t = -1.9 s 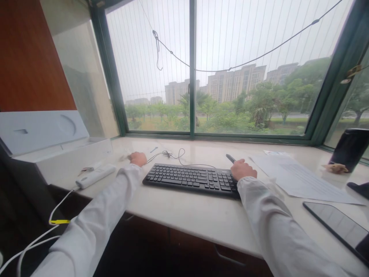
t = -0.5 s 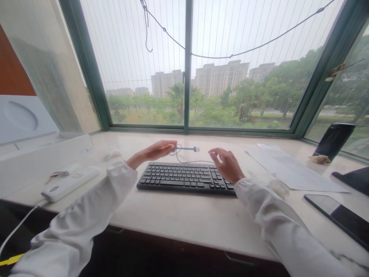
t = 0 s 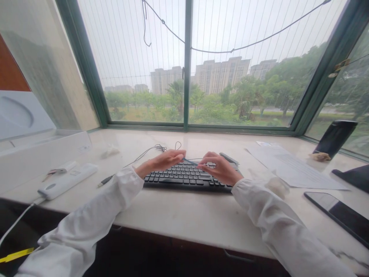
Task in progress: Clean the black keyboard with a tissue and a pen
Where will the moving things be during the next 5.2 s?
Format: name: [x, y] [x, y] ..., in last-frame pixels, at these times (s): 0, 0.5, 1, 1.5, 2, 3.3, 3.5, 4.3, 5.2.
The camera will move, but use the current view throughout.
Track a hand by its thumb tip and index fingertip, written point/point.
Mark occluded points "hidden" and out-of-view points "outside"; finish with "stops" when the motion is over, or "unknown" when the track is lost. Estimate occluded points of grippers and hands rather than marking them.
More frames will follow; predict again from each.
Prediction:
small blue pen-like cleaning brush: [193, 162] [197, 161] [148, 162] [152, 164] [160, 166] [209, 168] [220, 169] [258, 164] [147, 159]
left hand: [186, 157]/[179, 163] [154, 143]/[150, 150] [150, 145]/[148, 149] stops
right hand: [197, 166]/[199, 169] [189, 163]/[193, 168] [142, 166]/[143, 168] [146, 169]/[147, 172] [156, 171]/[158, 174] [201, 172]/[209, 178] [212, 173]/[222, 180] [248, 168]/[257, 174] [144, 164]/[144, 166]

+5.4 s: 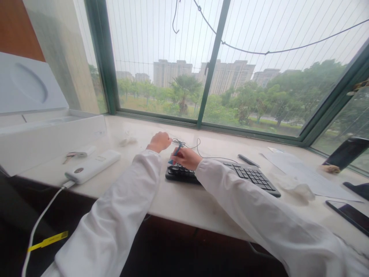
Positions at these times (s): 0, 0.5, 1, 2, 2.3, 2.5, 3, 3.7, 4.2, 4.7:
small blue pen-like cleaning brush: [176, 154] [185, 156] [197, 158] [243, 165] [263, 167] [271, 169] [228, 161] [176, 151] [178, 153] [187, 155]
right hand: [173, 159]/[174, 162] [183, 160]/[183, 162] [194, 161]/[196, 164] [238, 168]/[243, 173] [257, 170]/[261, 175] [264, 172]/[269, 177] unknown

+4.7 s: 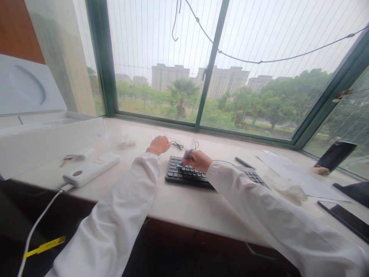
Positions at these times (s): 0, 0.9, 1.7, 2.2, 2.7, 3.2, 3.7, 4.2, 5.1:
small blue pen-like cleaning brush: [186, 158] [212, 162] [241, 166] [258, 168] [276, 170] [221, 153] [176, 150] [181, 153] [200, 157]
right hand: [184, 162]/[184, 164] [209, 165]/[211, 169] [237, 169]/[239, 173] [251, 171]/[254, 175] [269, 172]/[274, 176] [215, 156]/[217, 158] [173, 154]/[173, 156] [177, 157]/[178, 159] [198, 160]/[198, 163]

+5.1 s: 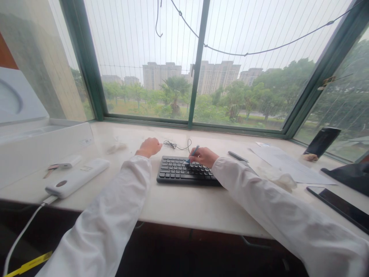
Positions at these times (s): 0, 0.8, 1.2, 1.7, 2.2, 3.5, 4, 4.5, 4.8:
small blue pen-like cleaning brush: [193, 155] [217, 157] [232, 158] [249, 158] [261, 159] [171, 149] [188, 151] [214, 152] [230, 153]
right hand: [190, 158]/[190, 160] [213, 159]/[215, 162] [227, 161]/[230, 164] [243, 161]/[246, 165] [255, 162]/[257, 165] [168, 154]/[169, 155] [185, 155]/[187, 157] [209, 157]/[213, 158] [225, 158]/[229, 160]

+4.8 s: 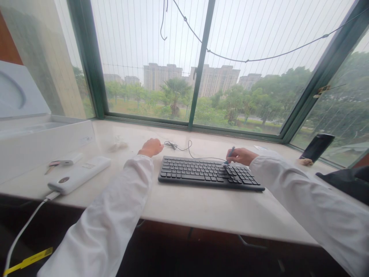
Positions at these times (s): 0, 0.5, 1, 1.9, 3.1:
small blue pen-like cleaning brush: [229, 155] [245, 158] [217, 153] [172, 144] [239, 155]
right hand: [225, 159]/[228, 162] [240, 161]/[243, 164] unknown

